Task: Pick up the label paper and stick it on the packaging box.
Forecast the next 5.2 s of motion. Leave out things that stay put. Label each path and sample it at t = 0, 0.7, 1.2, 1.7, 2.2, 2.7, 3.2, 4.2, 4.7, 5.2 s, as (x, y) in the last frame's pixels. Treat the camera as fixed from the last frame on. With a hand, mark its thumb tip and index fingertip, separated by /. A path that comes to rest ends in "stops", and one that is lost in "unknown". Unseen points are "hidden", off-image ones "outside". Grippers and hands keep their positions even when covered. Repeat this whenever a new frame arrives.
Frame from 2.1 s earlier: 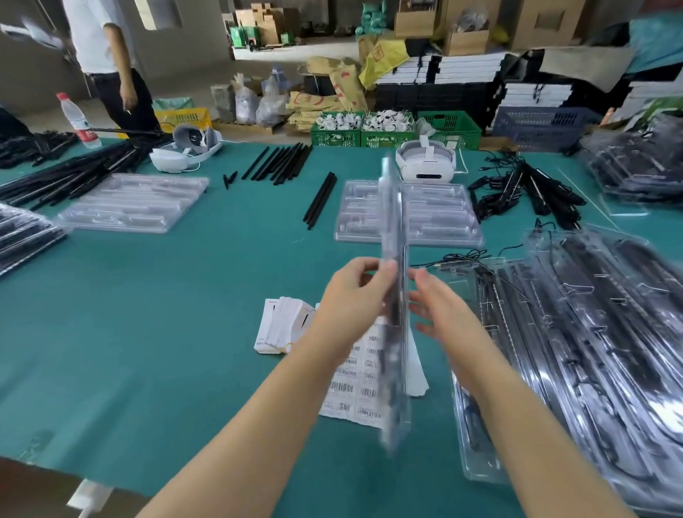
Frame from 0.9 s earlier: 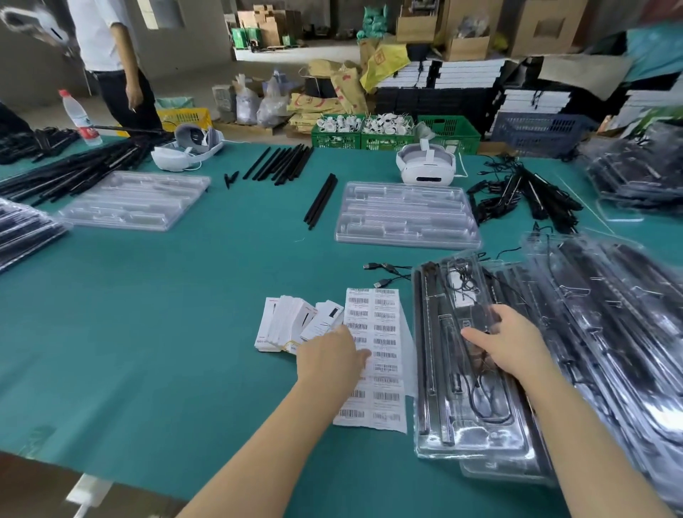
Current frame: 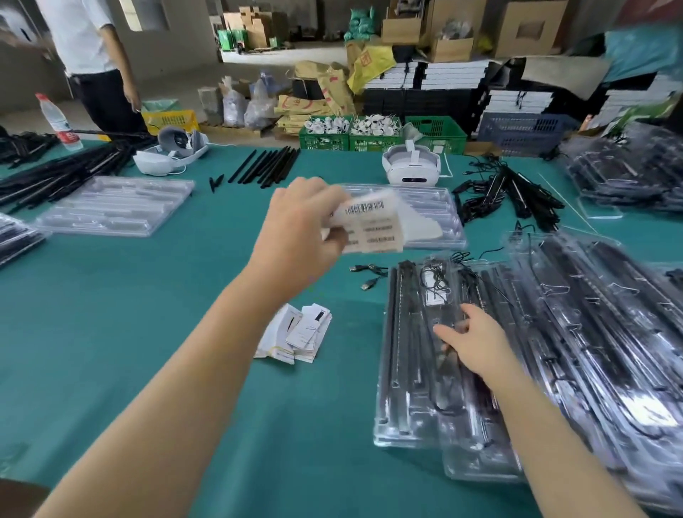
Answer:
white barcode label sheet: (379, 222) (337, 321) (339, 325) (330, 325) (325, 320) (335, 326) stops
small barcode sticker: hidden hidden (329, 334) (315, 334) (266, 332) (333, 313) (417, 360) (435, 376) (438, 381) (437, 383)
left hand: (333, 227)/(343, 212) (308, 373)/(329, 330) (323, 360)/(319, 351) (317, 362)/(314, 360) (271, 327)/(276, 333) (326, 333)/(329, 327) (409, 370)/(413, 365) (434, 376)/(418, 365) (439, 393)/(429, 374) (439, 386)/(425, 395)
right hand: (435, 325)/(461, 302) (355, 332)/(338, 338) (343, 342)/(341, 325) (331, 340)/(331, 323) (325, 341)/(336, 329) (377, 310)/(385, 315) (409, 328)/(411, 335) (425, 361)/(433, 367) (431, 365)/(443, 371) (427, 369)/(439, 377)

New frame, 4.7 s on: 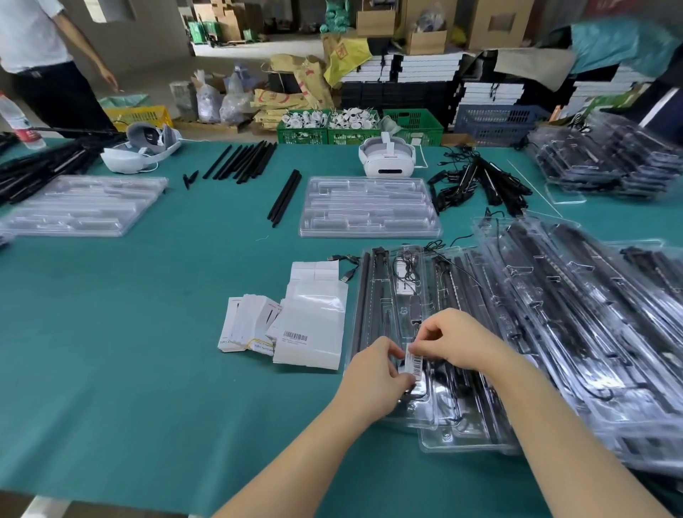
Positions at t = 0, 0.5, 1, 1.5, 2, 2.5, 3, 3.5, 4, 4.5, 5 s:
clear plastic package with black rods and white card: (393, 331) (393, 331) (393, 331) (393, 331) (393, 331) (390, 330) (397, 321) (393, 276) (364, 208) (391, 262) (281, 285)
small barcode sticker: (413, 363) (412, 365) (411, 365) (409, 361) (411, 368) (410, 365) (411, 360) (427, 355) hidden hidden hidden
left hand: (414, 373)/(404, 356) (414, 367)/(400, 376) (417, 372)/(388, 377) (418, 372)/(385, 375) (409, 360)/(385, 377) (425, 377)/(386, 381) (420, 374)/(382, 380) (363, 320)/(369, 309) (336, 302)/(343, 256) (330, 298)/(308, 264) (233, 293)/(227, 321)
right hand: (406, 347)/(417, 353) (402, 352)/(414, 358) (405, 358)/(415, 361) (401, 369)/(403, 332) (406, 351)/(406, 335) (412, 305)/(433, 298) (411, 306)/(422, 295) (429, 284)/(414, 261) (391, 281)/(405, 244) (395, 280)/(387, 256) (326, 300)/(334, 278)

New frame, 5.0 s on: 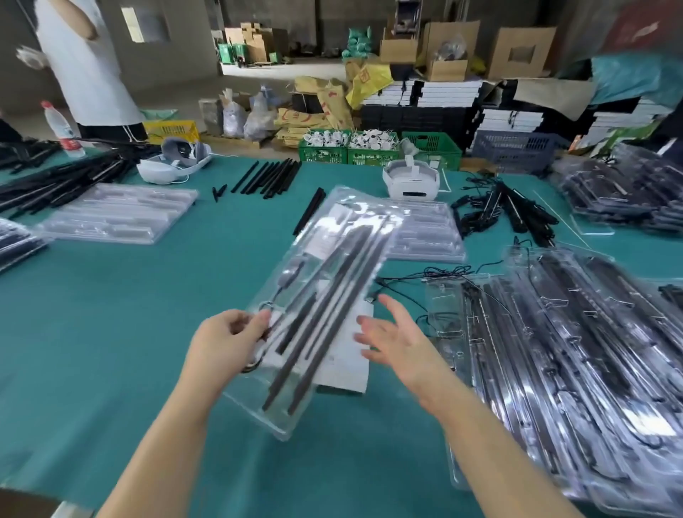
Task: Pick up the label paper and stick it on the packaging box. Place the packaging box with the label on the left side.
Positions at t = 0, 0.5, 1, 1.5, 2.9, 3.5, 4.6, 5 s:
clear plastic package with black rods and white card: (318, 304) (141, 341) (132, 338) stops
clear plastic package with black rods: hidden (596, 347) (596, 347) (654, 361) (633, 123) (449, 209) (406, 362) (421, 379)
black cable with inline controller: hidden hidden hidden hidden (578, 93) (398, 163) (281, 219) (268, 233)
left hand: (269, 310)/(260, 336) (96, 363)/(75, 358) (185, 349)/(165, 325) (475, 397)/(467, 359) (474, 365)/(467, 340) (423, 215)/(415, 200) (263, 200)/(297, 213) (285, 239)/(296, 235)
right hand: (361, 322)/(368, 300) (396, 373)/(397, 352) (435, 362)/(452, 335) (527, 318)/(562, 289) (635, 196)/(643, 148) (461, 291)/(459, 237) (412, 359)/(403, 333) (405, 356)/(422, 336)

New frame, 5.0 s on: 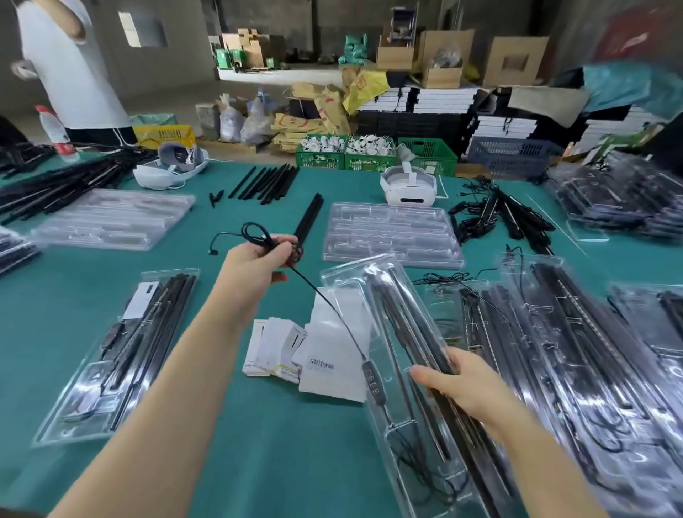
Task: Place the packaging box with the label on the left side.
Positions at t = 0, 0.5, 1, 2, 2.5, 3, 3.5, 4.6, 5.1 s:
clear plastic package with black rods: (422, 390) (423, 413) (399, 430) stops
black cable with inline controller: (267, 241) (309, 302) (354, 305) (356, 314) (372, 300) (365, 314) (375, 307) (356, 329) (347, 334)
left hand: (285, 248)/(295, 244) (319, 308)/(320, 306) (353, 313)/(357, 275) (336, 276)/(342, 271) (347, 308)/(372, 289) (343, 316)/(370, 304) (340, 329)/(357, 326) (322, 326)/(330, 324) (334, 325)/(338, 314)
right hand: (406, 366)/(422, 345) (413, 377)/(448, 351) (360, 316)/(346, 310) (349, 321)/(348, 311) (373, 294)/(366, 290) (363, 310)/(358, 298) (375, 300)/(372, 298) (350, 327)/(348, 319) (343, 334)/(341, 320)

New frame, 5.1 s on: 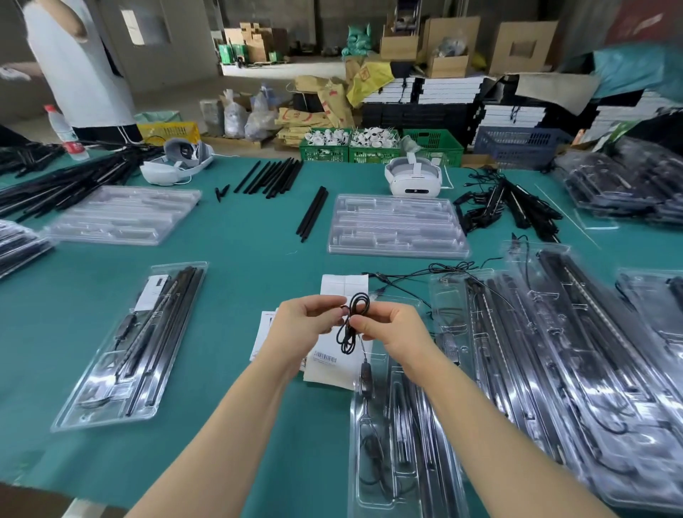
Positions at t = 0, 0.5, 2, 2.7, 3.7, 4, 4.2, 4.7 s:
black cable with inline controller: (352, 321) (349, 317) (347, 295) (351, 301) (350, 302) (345, 298) (347, 297) (357, 298)
left hand: (340, 314)/(344, 303) (343, 321)/(366, 308) (321, 296)/(343, 290) (328, 315)/(346, 302) (353, 297)/(356, 302) (345, 297)/(351, 301) (350, 302)/(354, 295) (345, 315)/(360, 296)
right hand: (349, 322)/(346, 308) (345, 315)/(343, 304) (343, 300)/(337, 309) (356, 299)/(341, 292) (360, 304)/(343, 289) (362, 311)/(350, 287) (365, 319)/(351, 288) (366, 293)/(353, 289)

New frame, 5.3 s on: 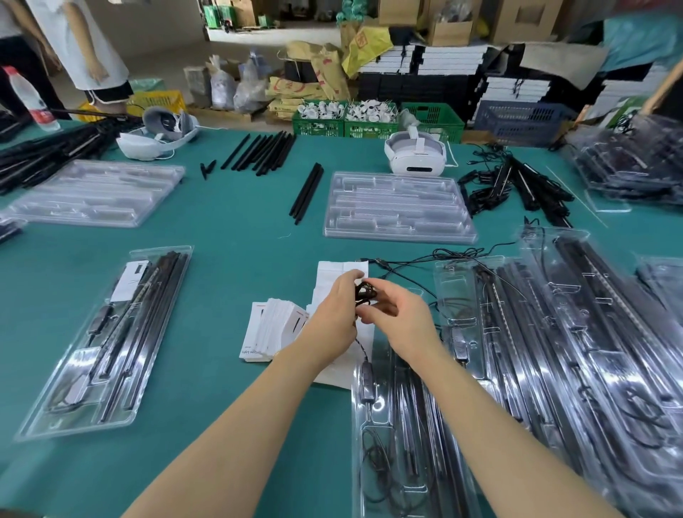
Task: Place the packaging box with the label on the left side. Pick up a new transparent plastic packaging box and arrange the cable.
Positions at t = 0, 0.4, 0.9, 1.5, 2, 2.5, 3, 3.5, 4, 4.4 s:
black cable with inline controller: (364, 294) (364, 312) (367, 307) (348, 320) (343, 324) (348, 328) (348, 326) (348, 323) (352, 323) (360, 324)
left hand: (346, 312)/(363, 276) (348, 315)/(362, 271) (335, 306)/(337, 290) (354, 311)/(349, 325) (348, 318)/(341, 330) (355, 319)/(343, 328) (350, 320)/(342, 326) (349, 318)/(348, 322) (357, 311)/(344, 320) (339, 324)/(353, 331)
right hand: (357, 309)/(360, 279) (350, 321)/(345, 301) (369, 307)/(367, 303) (350, 329)/(347, 320) (356, 344)/(345, 333) (362, 347)/(369, 323) (348, 363)/(376, 314) (358, 356)/(378, 312) stops

